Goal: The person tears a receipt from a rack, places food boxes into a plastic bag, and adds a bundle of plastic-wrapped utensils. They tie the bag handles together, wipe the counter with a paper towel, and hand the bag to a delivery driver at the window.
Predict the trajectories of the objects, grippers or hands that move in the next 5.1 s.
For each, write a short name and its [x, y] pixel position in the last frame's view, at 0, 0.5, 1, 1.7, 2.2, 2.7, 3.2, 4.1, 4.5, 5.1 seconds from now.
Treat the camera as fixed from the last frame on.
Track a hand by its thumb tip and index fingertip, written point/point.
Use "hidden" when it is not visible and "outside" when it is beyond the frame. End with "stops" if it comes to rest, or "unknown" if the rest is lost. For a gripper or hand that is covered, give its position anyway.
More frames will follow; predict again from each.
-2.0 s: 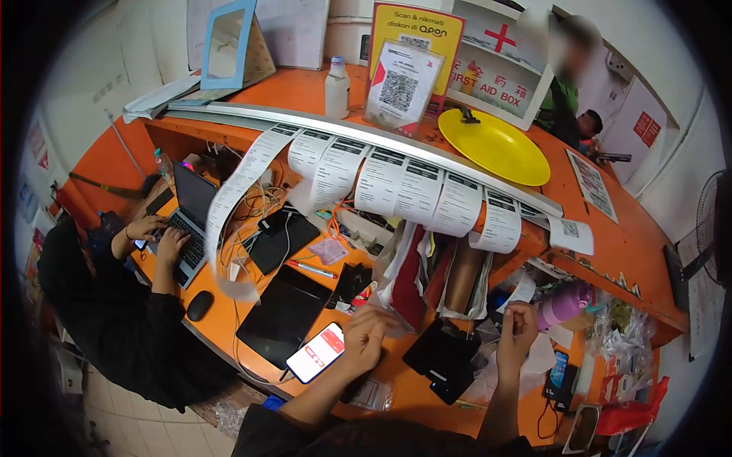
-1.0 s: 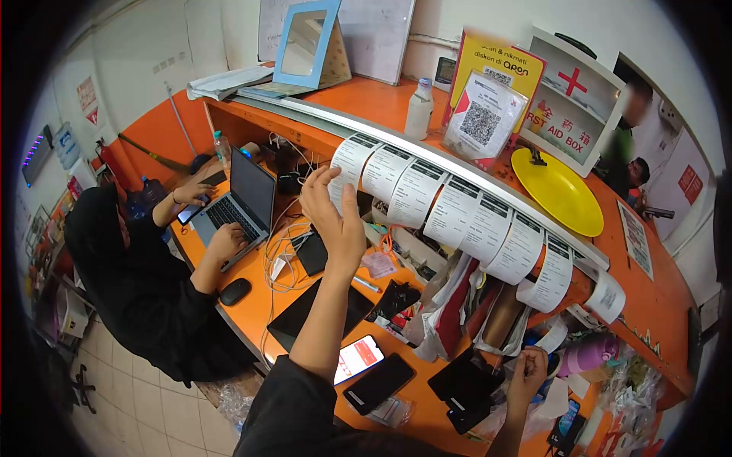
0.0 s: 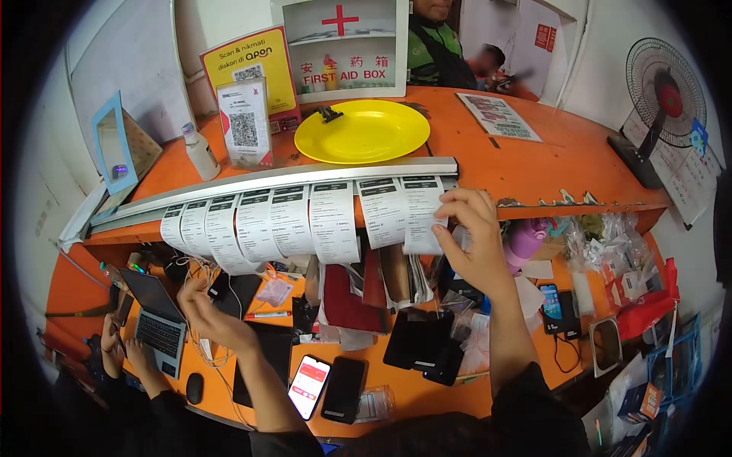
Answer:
white paper receipt: [423, 214] [416, 380] [448, 118] [444, 116] [444, 115] [475, 118] hidden hidden hidden hidden
orange Mang Katsu food box: hidden hidden hidden hidden hidden [655, 401] [655, 401] [658, 403] [654, 401] [638, 413]
orange Mang Katsu food box: hidden hidden hidden hidden hidden hidden [653, 410] [645, 411] [641, 410] [627, 414]
left hand: [201, 289]/[208, 277] [300, 341]/[316, 337] [339, 360]/[350, 359] [429, 386]/[430, 386] [452, 403]/[452, 400] [453, 381]/[451, 383] [538, 375]/[531, 380] [625, 419]/[644, 384] [627, 414]/[644, 378] [612, 423]/[631, 389]
right hand: [439, 229]/[442, 217] [438, 354]/[430, 355] [456, 98]/[458, 94] [457, 105]/[461, 101] [455, 112]/[462, 106] [463, 132]/[472, 110] [491, 435]/[489, 431] [608, 438]/[620, 439] [607, 441]/[616, 444] [599, 447]/[600, 446]

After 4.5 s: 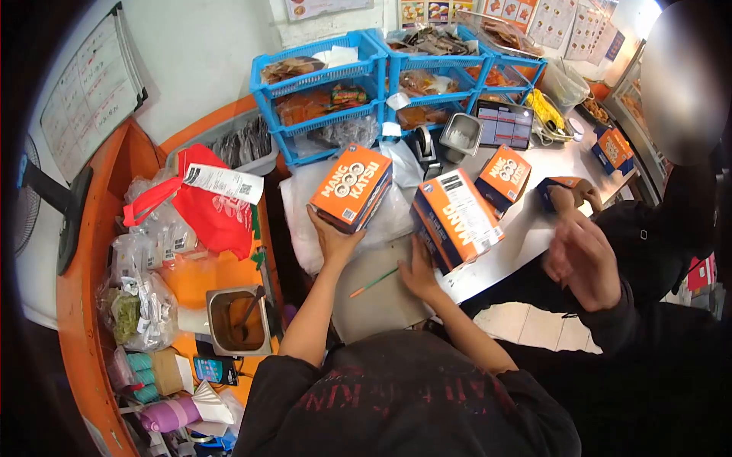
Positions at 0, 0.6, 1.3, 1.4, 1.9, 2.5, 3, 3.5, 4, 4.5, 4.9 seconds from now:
green and orange pen: [375, 282] [371, 340] [237, 308] [220, 337] [206, 354] [221, 290] hidden hidden hidden hidden hidden
orange Mang Katsu food box: [351, 186] [351, 248] [381, 283] stops
orange Mang Katsu food box: [357, 219] [354, 256] [351, 296] stops
clear plastic bag: [315, 217] [315, 217] [315, 217] [315, 217] [315, 217] [315, 217] [315, 217] [315, 217] [315, 217] [315, 217] [332, 202]
left hand: [362, 228]/[307, 204] [359, 292]/[309, 256] [264, 336]/[264, 310] [234, 347]/[236, 323] [189, 352]/[195, 338] [202, 331]/[201, 307] [239, 319]/[249, 312] [316, 266]/[320, 263] [328, 216]/[333, 200] [326, 217]/[327, 195] [319, 224]/[324, 220]
right hand: [400, 262]/[415, 233] [392, 327]/[391, 321] [260, 326]/[258, 318] [249, 342]/[246, 336] [232, 355]/[227, 351] [250, 302]/[245, 295] [445, 128]/[448, 119] [364, 189]/[366, 181] [341, 183]/[339, 179] [356, 235]/[362, 225] [340, 231]/[350, 224]

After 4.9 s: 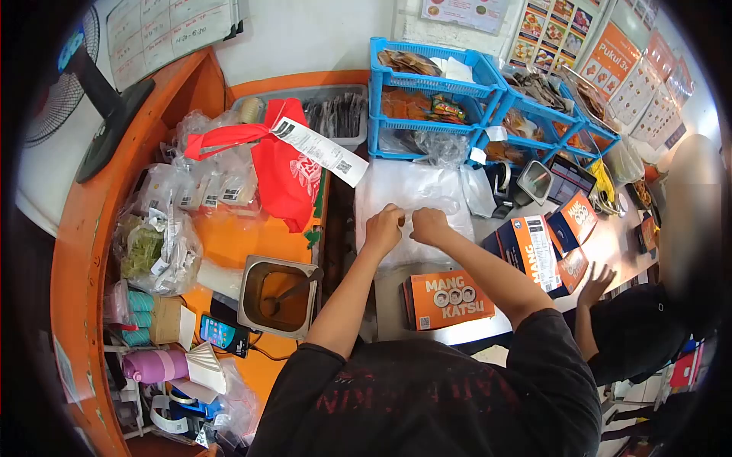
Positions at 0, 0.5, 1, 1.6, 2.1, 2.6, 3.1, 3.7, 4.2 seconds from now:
clear plastic bag: [414, 208] [414, 207] [475, 195] [440, 244] [433, 272] [425, 267] [437, 290] [441, 330] [453, 338]
left hand: [392, 224]/[399, 222] [400, 250]/[401, 234] [406, 256]/[403, 227] [443, 316]/[449, 314] [428, 275]/[421, 251] [427, 235]/[410, 206] [418, 263]/[390, 285] [460, 342]/[449, 349] [489, 351]/[481, 353]
right hand: [412, 238]/[422, 235] [420, 242]/[424, 237] [567, 153]/[555, 154] [533, 242]/[508, 241] [485, 329]/[472, 312] [503, 306]/[491, 291] [497, 300]/[491, 304] [464, 327]/[462, 311] [469, 327]/[475, 329]

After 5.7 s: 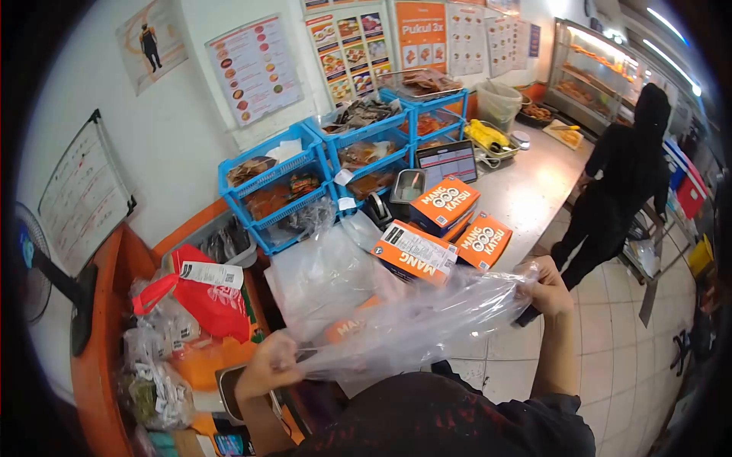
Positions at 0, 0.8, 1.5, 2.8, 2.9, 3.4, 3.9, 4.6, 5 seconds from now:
orange Mang Katsu food box: [357, 322] [357, 322] [357, 322] [357, 322] [357, 322] [357, 322] [420, 276] [471, 308] [473, 304]
orange Mang Katsu food box: hidden hidden hidden [405, 289] [405, 289] hidden hidden hidden [453, 305]
clear plastic bag: [412, 326] [429, 304] [448, 280] [354, 322] [346, 334] [367, 344] [377, 332] stops
left hand: [275, 348]/[281, 349] [372, 312]/[374, 310] [368, 300]/[366, 295] [316, 349]/[321, 344] [299, 365]/[296, 360] [380, 357]/[362, 335] [402, 268]/[380, 258] [454, 264]/[445, 250] [405, 334]/[397, 313]
right hand: [509, 297]/[506, 296] [479, 289]/[472, 283] [499, 241]/[493, 236] [381, 317]/[376, 314] [379, 317]/[367, 305] [406, 330]/[390, 311] [453, 249]/[455, 264] [498, 284]/[493, 285] [502, 285]/[485, 282]

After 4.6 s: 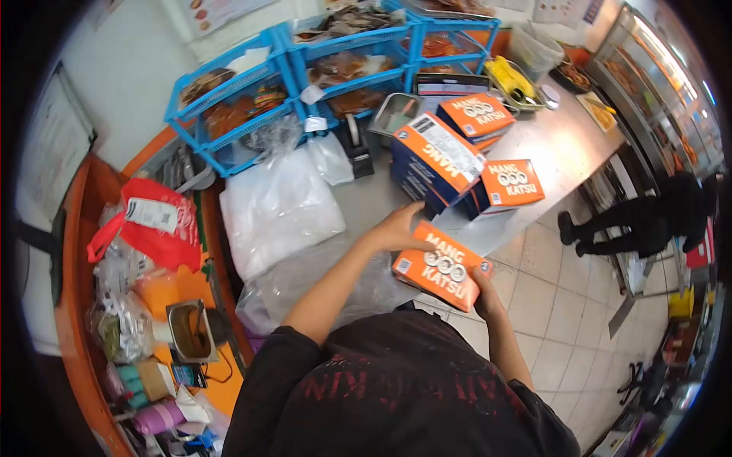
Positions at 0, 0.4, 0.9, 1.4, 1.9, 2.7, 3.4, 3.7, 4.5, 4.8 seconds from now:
orange Mang Katsu food box: [443, 265] [441, 264] [494, 248] [380, 256] [384, 218] [388, 229] [372, 230] [380, 249] [377, 245] [384, 233]
orange Mang Katsu food box: hidden [412, 277] [440, 266] [357, 289] [356, 249] [354, 250] [400, 268] [383, 294] hidden hidden
clear plastic bag: [315, 291] [318, 292] [351, 267] [324, 290] [340, 282] [338, 277] [338, 278] [336, 283] [336, 283] [342, 277]
left hand: [424, 231]/[418, 209] [350, 296]/[347, 269] [388, 260]/[377, 233] [356, 291]/[329, 249] [361, 312]/[349, 264] [348, 292]/[336, 253] [349, 260]/[333, 238] [355, 274]/[341, 244] [338, 311]/[302, 277] [338, 308]/[306, 275]
right hand: [472, 267]/[468, 261] [476, 274]/[459, 257] [534, 269]/[509, 239] [416, 259]/[403, 243] [408, 231]/[397, 222] [416, 249]/[428, 238] [395, 212]/[392, 198] [404, 212]/[400, 208] [359, 290]/[348, 258] [380, 263]/[369, 233]

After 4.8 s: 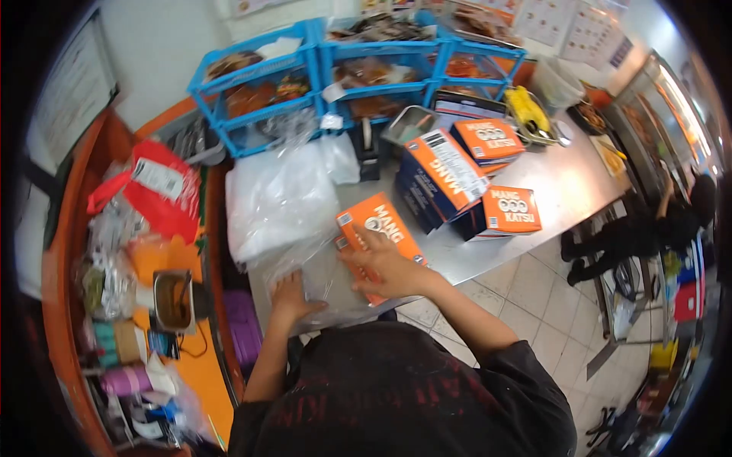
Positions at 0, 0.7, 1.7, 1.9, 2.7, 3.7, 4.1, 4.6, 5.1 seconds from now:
clear plastic bag: [332, 274] [331, 280] [314, 281] [311, 290] [326, 286] stops
orange Mang Katsu food box: [510, 210] [498, 215] [311, 280] [307, 277] [326, 281] stops
left hand: [322, 304]/[297, 266] [307, 275]/[305, 265] [284, 283]/[283, 254] [278, 298]/[285, 273] [304, 294]/[310, 290] [300, 298]/[311, 288] [301, 299]/[310, 289] [298, 296]/[306, 285] [293, 293]/[296, 275]
right hand: [371, 265]/[365, 234] [501, 246]/[509, 189] [310, 308]/[332, 261] [306, 296]/[334, 258] [462, 239]/[461, 233] [385, 173]/[393, 157] [368, 164]/[367, 170] [341, 210]/[332, 211] [300, 294]/[287, 248]

